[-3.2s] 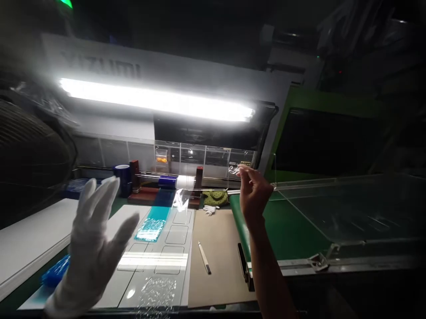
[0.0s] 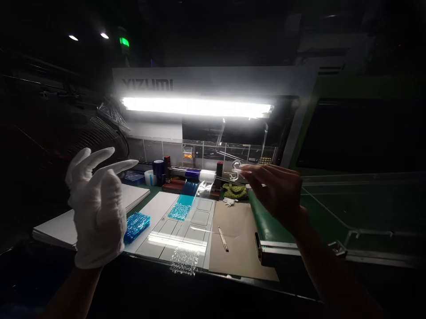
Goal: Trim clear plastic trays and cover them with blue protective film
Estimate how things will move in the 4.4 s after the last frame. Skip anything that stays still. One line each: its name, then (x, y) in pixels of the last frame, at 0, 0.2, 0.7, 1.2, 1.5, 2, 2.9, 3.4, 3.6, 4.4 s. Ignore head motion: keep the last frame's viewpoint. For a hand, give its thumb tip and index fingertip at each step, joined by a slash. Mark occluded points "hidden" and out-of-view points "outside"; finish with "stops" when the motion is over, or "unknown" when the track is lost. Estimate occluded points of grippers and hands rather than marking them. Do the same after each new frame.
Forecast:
clear plastic tray: (218, 167) (214, 173) (208, 213) (195, 258) (193, 266) (200, 280) (215, 283) (208, 302) (204, 297) (171, 267)
clear plastic tray: (252, 184) (268, 189) (262, 214) (243, 263) (240, 274) (239, 274) (263, 313) outside outside hidden
slim utility knife: (223, 239) (223, 239) (223, 239) (223, 239) (223, 239) (223, 239) (223, 239) (223, 239) (223, 239) (222, 228)
left hand: (117, 177)/(133, 161) (184, 200)/(155, 159) (215, 242)/(215, 188) (191, 285)/(201, 221) (200, 298)/(193, 228) (189, 309)/(209, 253) (218, 308)/(209, 254) (216, 318)/(200, 275) (213, 312)/(197, 270) (180, 272)/(169, 251)
right hand: (243, 177)/(240, 175) (244, 182)/(241, 182) (236, 220)/(232, 220) outside/(238, 231) outside/(237, 242) (250, 315)/(231, 234) outside/(266, 284) outside outside (220, 225)/(220, 226)

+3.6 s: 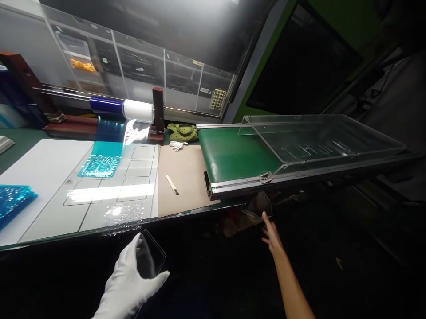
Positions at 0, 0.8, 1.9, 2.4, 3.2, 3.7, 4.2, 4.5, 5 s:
clear plastic tray: (150, 256) (92, 259) (147, 317) (157, 316) (111, 265) (109, 248) (128, 189) stops
slim utility knife: (172, 183) (169, 175) (174, 283) (177, 296) (193, 195) stops
left hand: (162, 264)/(138, 234) (106, 255)/(81, 233) outside/(155, 252) outside/(165, 250) (50, 266)/(135, 244) (70, 233)/(132, 221) (86, 236)/(132, 232) (89, 243)/(125, 234) (78, 219)/(112, 217)
right hand: (261, 216)/(260, 221) (166, 174)/(167, 174) outside/(160, 301) outside (182, 192)/(179, 186) (100, 277)/(105, 217) (126, 198)/(124, 173) (129, 194)/(124, 175) (128, 192)/(128, 171)

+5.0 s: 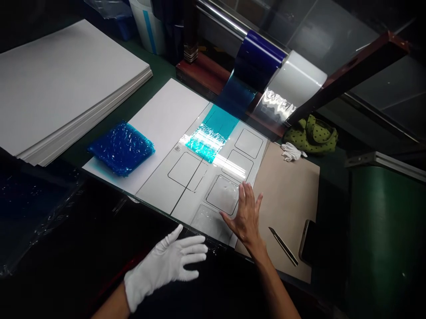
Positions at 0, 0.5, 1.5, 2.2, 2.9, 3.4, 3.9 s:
slim utility knife: (284, 246) (284, 246) (284, 246) (284, 246) (271, 232) (224, 210) (232, 214)
blue protective film strip: (213, 133) (213, 134) (200, 156) (194, 163) (196, 158) stops
left hand: (179, 226)/(205, 239) (204, 115)/(201, 117) (167, 177)/(153, 174) (149, 201)/(128, 210) (163, 218)/(166, 210) (192, 213)/(195, 205) (193, 216)/(195, 206)
right hand: (225, 207)/(240, 185) (219, 227)/(229, 210) (182, 198)/(186, 209) (166, 250)/(165, 255) (272, 237)/(267, 232) (213, 206)/(209, 206) (222, 211)/(217, 213)

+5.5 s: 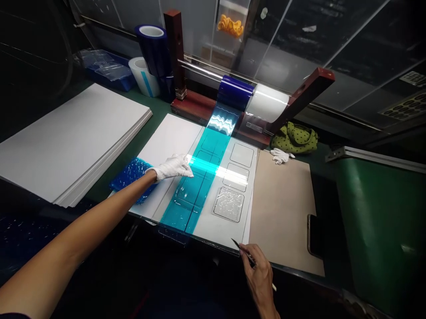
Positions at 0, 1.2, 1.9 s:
slim utility knife: (249, 258) (191, 204) (221, 225)
left hand: (193, 171)/(188, 169) (168, 212)/(170, 202) (155, 226)/(155, 227)
right hand: (243, 251)/(239, 248) (182, 200)/(176, 199) (214, 219)/(207, 217)

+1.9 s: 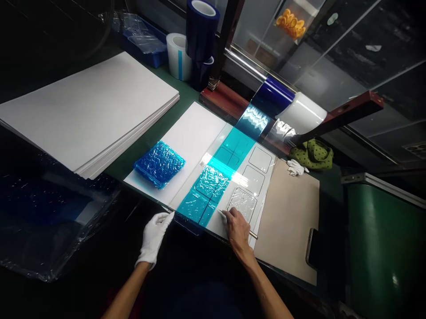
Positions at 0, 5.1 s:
slim utility knife: (238, 224) (276, 243)

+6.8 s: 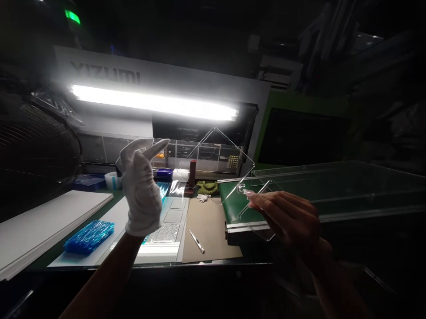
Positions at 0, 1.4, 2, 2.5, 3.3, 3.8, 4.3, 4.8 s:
slim utility knife: (197, 242) (197, 242) (197, 242) (197, 242) (197, 242) (197, 242) (197, 242) (193, 234)
clear plastic tray: (218, 159) (184, 180) (156, 232) (133, 259) (146, 262) (146, 257) (151, 244) (129, 284)
clear plastic tray: (266, 210) (242, 196) (212, 219) (197, 242) (196, 250) (190, 254) (200, 222) (204, 222)
left hand: (138, 153)/(165, 140) (180, 234)/(157, 151) (159, 254)/(151, 198) (138, 285)/(124, 223) unknown
right hand: (252, 204)/(246, 200) (229, 204)/(220, 205) (219, 240)/(214, 191) (204, 276)/(194, 211) (197, 272)/(188, 221) (197, 260)/(189, 224) (192, 227)/(206, 211) (193, 231)/(193, 234)

